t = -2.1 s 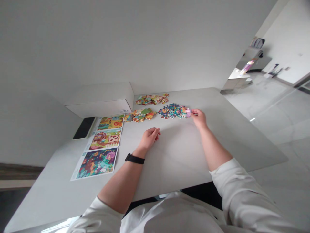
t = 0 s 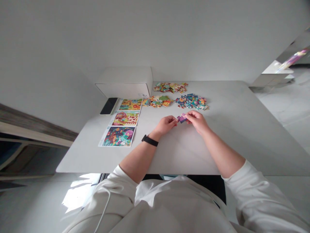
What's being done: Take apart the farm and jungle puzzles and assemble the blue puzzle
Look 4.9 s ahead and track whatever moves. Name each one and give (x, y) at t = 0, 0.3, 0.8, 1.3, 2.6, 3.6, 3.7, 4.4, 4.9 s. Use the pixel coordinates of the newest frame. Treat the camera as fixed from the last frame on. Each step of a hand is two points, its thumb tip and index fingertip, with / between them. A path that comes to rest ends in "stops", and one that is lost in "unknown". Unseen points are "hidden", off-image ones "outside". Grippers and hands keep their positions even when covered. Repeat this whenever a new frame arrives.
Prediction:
purple and pink puzzle piece: (182, 118) (197, 119) (206, 122) stops
green and yellow puzzle piece: hidden hidden hidden hidden hidden (205, 108) (205, 108) (195, 110) (182, 119)
right hand: (184, 114)/(186, 116) (194, 114)/(195, 115) (203, 119)/(202, 120) (203, 123)/(204, 120) (205, 110)/(206, 105) (204, 111)/(204, 105) (205, 112)/(205, 106) (198, 109)/(198, 105) (183, 118)/(185, 114)

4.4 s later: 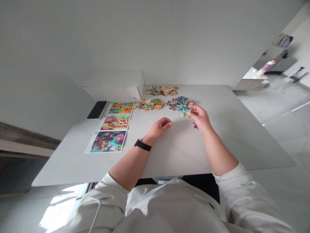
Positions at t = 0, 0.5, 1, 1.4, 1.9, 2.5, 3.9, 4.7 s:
green and yellow puzzle piece: (186, 112) (172, 122) (171, 123) (171, 122) (196, 123) (205, 144) (206, 141) (206, 141)
left hand: (173, 124)/(171, 123) (173, 122)/(169, 123) (172, 120)/(169, 124) (171, 119)/(168, 124) (165, 114)/(169, 122) (171, 120)/(173, 127) stops
right hand: (188, 112)/(188, 107) (175, 121)/(176, 116) (174, 120)/(176, 119) (173, 125)/(171, 120) (193, 128)/(191, 124) (205, 143)/(201, 141) (195, 125)/(192, 121) (187, 115)/(190, 114)

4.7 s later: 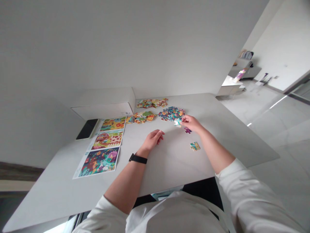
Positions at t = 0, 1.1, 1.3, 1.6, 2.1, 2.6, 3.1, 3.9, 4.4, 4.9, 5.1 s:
white and teal puzzle piece: (178, 122) (170, 135) (169, 136) (171, 136) (180, 141) (189, 147) stops
left hand: (163, 131)/(164, 135) (169, 136)/(166, 135) (172, 142)/(170, 134) (172, 141)/(173, 135) (179, 146)/(180, 141) (189, 153)/(188, 149) (189, 153)/(189, 148) (190, 154)/(195, 152) (183, 148)/(184, 145) (162, 141)/(159, 144) (160, 141)/(159, 145)
right hand: (179, 124)/(182, 122) (172, 134)/(174, 133) (173, 133)/(174, 133) (173, 133)/(175, 133) (195, 138)/(192, 135) (197, 148)/(194, 146) (197, 148)/(194, 147) (197, 148)/(194, 147) (198, 148)/(195, 145) (188, 126)/(185, 125) (185, 118)/(183, 119)

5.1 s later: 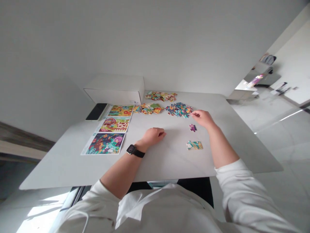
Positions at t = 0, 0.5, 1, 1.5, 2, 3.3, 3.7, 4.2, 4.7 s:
teal and pink puzzle piece: hidden hidden hidden (190, 110) (195, 110) (183, 126) (177, 131) (175, 134) (174, 137)
left hand: (164, 134)/(162, 137) (164, 134)/(163, 136) (165, 134)/(164, 136) (165, 134)/(164, 136) (165, 134)/(164, 136) (163, 130)/(164, 133) (172, 135)/(172, 129) (172, 134)/(171, 137) (171, 137)/(169, 139)
right hand: (192, 116)/(190, 116) (195, 119)/(193, 120) (196, 111)/(193, 112) (189, 114)/(190, 110) (194, 113)/(195, 109) (184, 125)/(187, 124) (179, 130)/(180, 129) (177, 131)/(177, 131) (175, 136)/(175, 135)

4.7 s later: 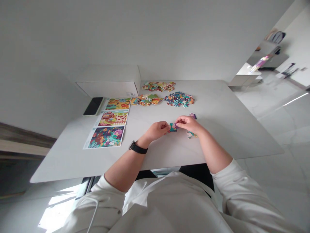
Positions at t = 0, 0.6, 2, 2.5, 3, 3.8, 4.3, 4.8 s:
teal and pink puzzle piece: (173, 127) (174, 135) stops
blue and orange puzzle piece: hidden hidden hidden hidden hidden (181, 97) (184, 101) (168, 116)
left hand: (171, 127)/(169, 130) (171, 137)/(173, 134) (155, 114)/(152, 111) (156, 115)/(154, 111) (157, 115)/(155, 112) (158, 116)/(157, 113) (159, 117)/(159, 113) (163, 116)/(161, 117)
right hand: (175, 126)/(175, 125) (175, 135)/(176, 134) (182, 115)/(180, 109) (176, 103)/(174, 102) (173, 101)/(173, 97) (180, 97)/(179, 98) (185, 98)/(183, 99) (169, 118)/(170, 116)

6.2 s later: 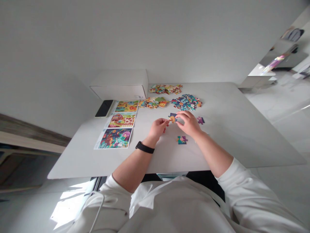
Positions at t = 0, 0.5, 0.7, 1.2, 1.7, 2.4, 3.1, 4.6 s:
blue and orange puzzle piece: (173, 118) (180, 106) (171, 116) stops
red and teal puzzle piece: hidden hidden hidden hidden hidden (175, 101) (187, 105) (171, 125)
left hand: (171, 119)/(168, 123) (162, 114)/(162, 122) (163, 116)/(164, 120) (169, 126)/(172, 121) (169, 126)/(172, 123) (167, 122)/(171, 121) (167, 119)/(169, 118) (171, 119)/(171, 120)
right hand: (177, 122)/(174, 118) (184, 108)/(181, 105) (175, 117)/(172, 116) (175, 120)/(169, 119) (183, 105)/(182, 105) (172, 103)/(172, 100) (182, 102)/(185, 102) (173, 124)/(173, 123)

